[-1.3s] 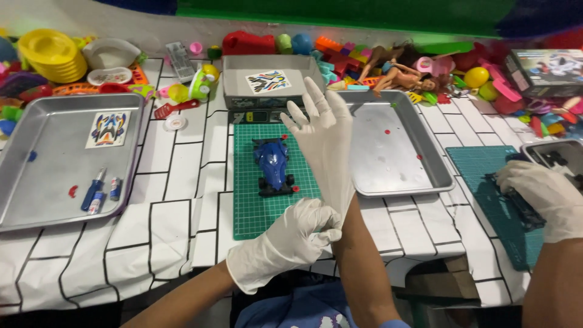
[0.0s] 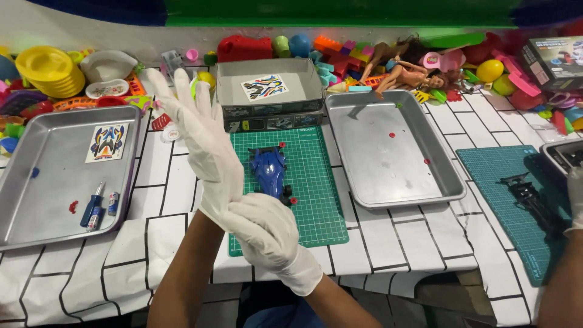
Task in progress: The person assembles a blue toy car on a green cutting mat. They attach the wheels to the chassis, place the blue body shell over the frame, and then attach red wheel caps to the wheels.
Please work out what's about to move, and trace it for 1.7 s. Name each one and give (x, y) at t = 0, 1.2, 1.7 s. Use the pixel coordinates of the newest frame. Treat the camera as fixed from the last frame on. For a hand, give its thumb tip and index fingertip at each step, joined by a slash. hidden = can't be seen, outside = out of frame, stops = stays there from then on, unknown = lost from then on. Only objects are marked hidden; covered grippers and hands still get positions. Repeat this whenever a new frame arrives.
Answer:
left hand: (158, 98)/(148, 73) (115, 169)/(188, 56) (146, 160)/(170, 73)
right hand: (236, 213)/(226, 212) (241, 195)/(237, 191) (230, 232)/(231, 228)

